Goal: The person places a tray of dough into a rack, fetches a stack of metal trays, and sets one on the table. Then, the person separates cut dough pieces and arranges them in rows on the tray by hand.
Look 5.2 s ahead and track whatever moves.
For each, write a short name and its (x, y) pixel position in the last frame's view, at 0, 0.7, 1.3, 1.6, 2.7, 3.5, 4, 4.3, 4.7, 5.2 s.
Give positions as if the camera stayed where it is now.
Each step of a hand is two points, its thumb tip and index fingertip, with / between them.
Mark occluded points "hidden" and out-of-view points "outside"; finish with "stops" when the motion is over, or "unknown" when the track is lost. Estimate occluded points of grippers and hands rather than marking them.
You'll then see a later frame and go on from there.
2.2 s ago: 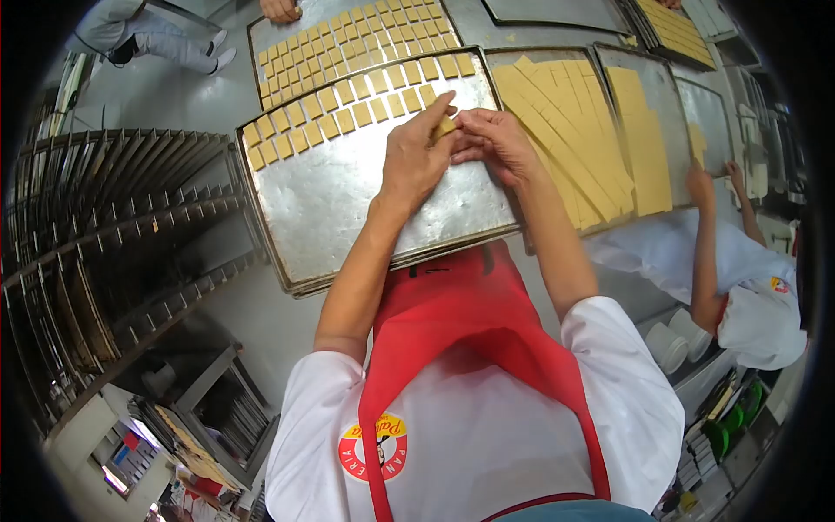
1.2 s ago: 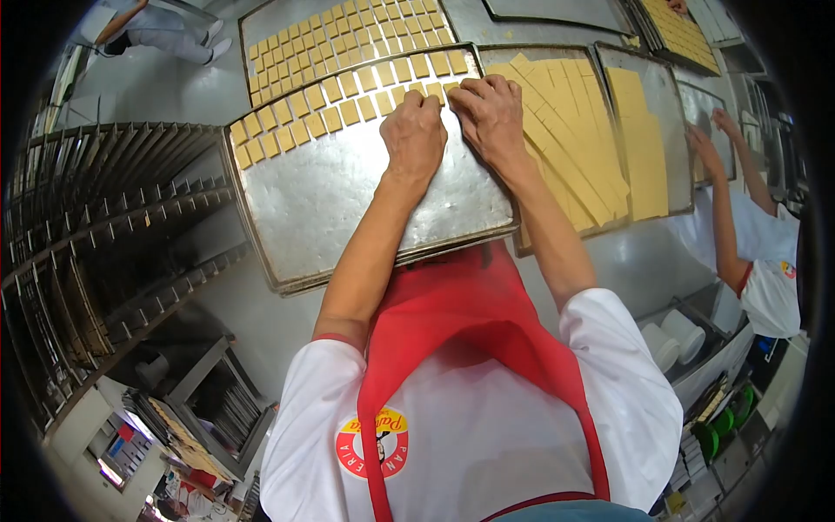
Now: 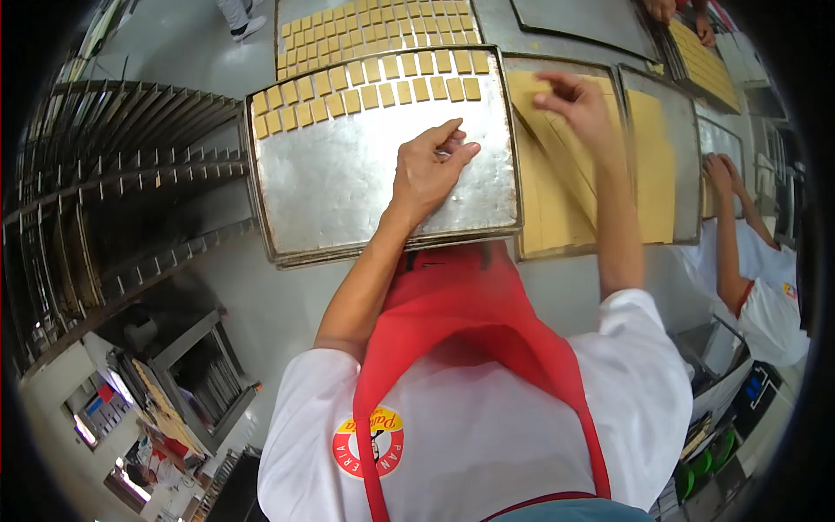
small dough rectangle: hidden (440, 157) (489, 99) (488, 93) (487, 86) stops
small dough rectangle: hidden hidden (423, 153) (427, 157) (260, 156) stops
left hand: (474, 150)/(459, 124) (427, 160)/(427, 157) (411, 161)/(413, 157) (416, 165)/(417, 160) (257, 176)/(258, 173) (327, 187)/(323, 176) (475, 172)/(467, 158) (479, 107)/(475, 97) (476, 98)/(475, 100) (465, 114)/(455, 98)
right hand: (534, 99)/(531, 78) (432, 170)/(434, 145) (476, 115)/(484, 92) (496, 106)/(492, 90) (471, 119)/(473, 94) (638, 207)/(648, 200) (548, 142)/(551, 127) (493, 101)/(495, 92) (488, 99)/(492, 90) (537, 190)/(539, 186)

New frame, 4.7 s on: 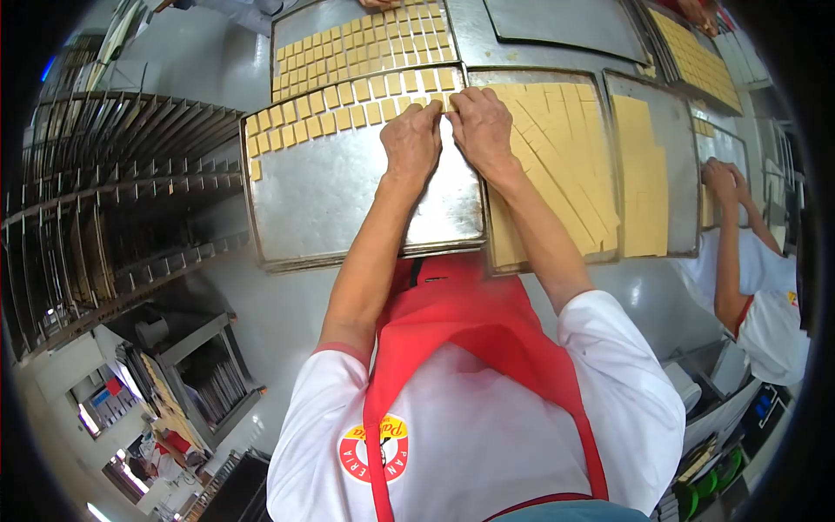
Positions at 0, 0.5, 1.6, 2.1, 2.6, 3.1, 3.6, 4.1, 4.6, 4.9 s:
small dough rectangle: hidden hidden hidden hidden hidden hidden (288, 195) (282, 172) stops
left hand: (437, 115)/(437, 117) (426, 131)/(417, 117) (438, 196)/(428, 179) (364, 225)/(360, 189) (296, 221)/(295, 200) (289, 224)/(285, 196) (280, 214)/(266, 195) (260, 188)/(259, 187) (256, 188)/(253, 187) (254, 188)/(252, 186)
right hand: (451, 115)/(454, 105) (495, 202)/(499, 198) (523, 238)/(514, 252) (454, 229)/(464, 234) (350, 224)/(361, 225) (321, 206)/(330, 208) (284, 197)/(288, 193) (280, 184)/(279, 176) (276, 178)/(274, 175) (275, 180)/(273, 171)

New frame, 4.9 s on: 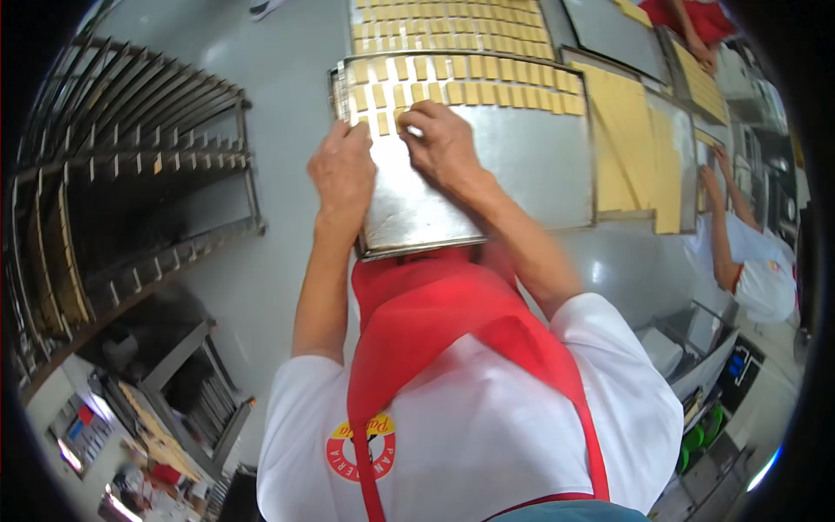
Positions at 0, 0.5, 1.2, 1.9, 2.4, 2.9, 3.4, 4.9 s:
small dough rectangle: hidden hidden hidden hidden (454, 146) (422, 121) stops
small dough rectangle: hidden hidden hidden hidden (466, 146) (448, 124) (440, 120) (438, 117)
left hand: (366, 142)/(364, 139) (433, 154)/(419, 128) (538, 163)/(528, 142) (537, 146)/(521, 124) (461, 153)/(451, 149) (424, 138)/(424, 131) (420, 137)/(421, 127) (446, 139)/(430, 115)
right hand: (404, 135)/(403, 123) (587, 104)/(585, 83) (621, 97)/(609, 76) (537, 147)/(528, 126) (464, 155)/(456, 135) (455, 138)/(451, 121) (450, 129)/(444, 125) (460, 135)/(455, 124)

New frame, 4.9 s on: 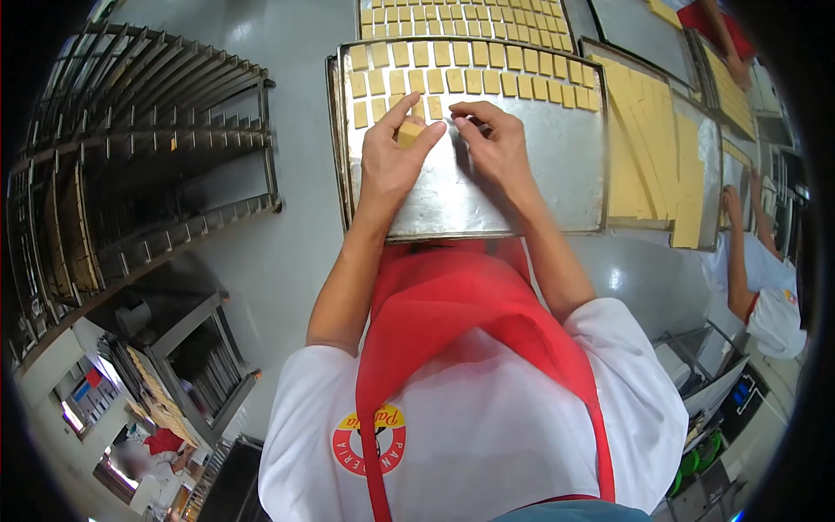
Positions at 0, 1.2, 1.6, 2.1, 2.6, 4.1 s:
left hand: (437, 129)/(423, 104) (457, 130)/(456, 120) (456, 125)/(454, 115) (505, 144)/(499, 99) (500, 133)/(485, 123) (545, 160)/(539, 149)
right hand: (456, 125)/(452, 113) (484, 130)/(484, 110) (475, 120)/(480, 105) (498, 123)/(487, 130) (514, 122)/(508, 115) (615, 87)/(599, 61)

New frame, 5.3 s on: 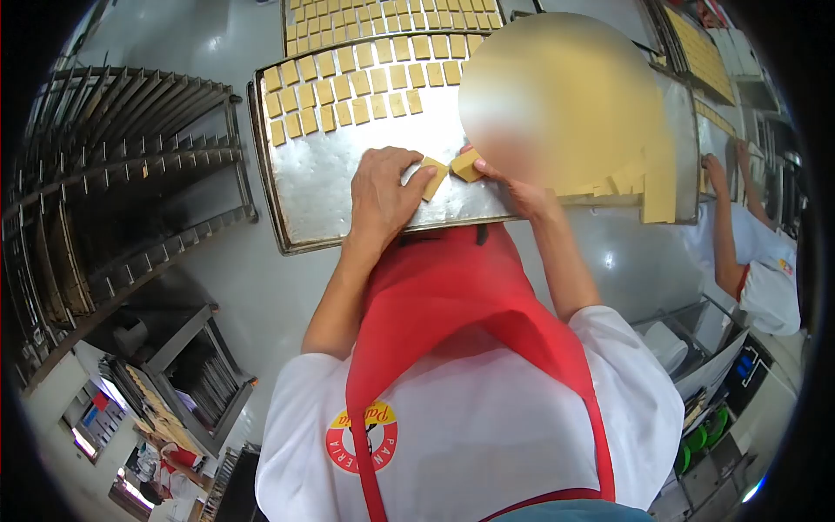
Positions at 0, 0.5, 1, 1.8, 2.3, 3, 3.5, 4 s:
small dough rectangle: hidden hidden (475, 131) (451, 104) (447, 100) stops
small dough rectangle: hidden hidden hidden hidden hidden (455, 116) (465, 95) (463, 98)
small dough rectangle: hidden hidden hidden hidden hidden (474, 120) (492, 105) (479, 100)
left hand: (431, 168)/(417, 150) (469, 136)/(464, 115) (477, 129)/(467, 129) (431, 119)/(433, 110) (433, 117)/(433, 103) (473, 109)/(467, 103) (473, 109)/(466, 106) (468, 114)/(465, 112)
right hand: (475, 164)/(469, 135) (490, 144)/(480, 119) (473, 143)/(468, 117) (459, 116)/(457, 99) (458, 111)/(454, 95) (476, 127)/(473, 110) (490, 119)/(493, 92) (485, 112)/(488, 98)

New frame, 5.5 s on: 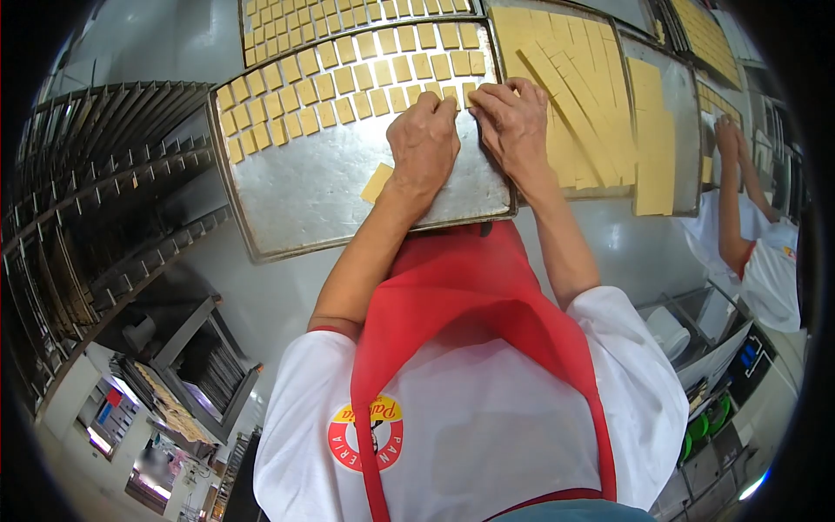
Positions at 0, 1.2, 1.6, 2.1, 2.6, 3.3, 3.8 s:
small dough rectangle: hidden hidden (351, 174) (377, 192) (481, 111) (483, 96) (451, 102)
short dough strip: (378, 184) (350, 167) (331, 185) (358, 186) (391, 168) (379, 179) (232, 195)
left hand: (454, 114)/(453, 107) (354, 175)/(347, 147) (347, 183)/(351, 170) (376, 187)/(376, 181) (400, 166)/(400, 162) (386, 178)/(386, 174) (239, 206)/(238, 197)
right hand: (476, 107)/(474, 95) (362, 184)/(355, 146) (370, 185)/(367, 155) (394, 191)/(384, 168) (481, 123)/(482, 98) (490, 109)/(490, 92) (390, 156)/(391, 138)

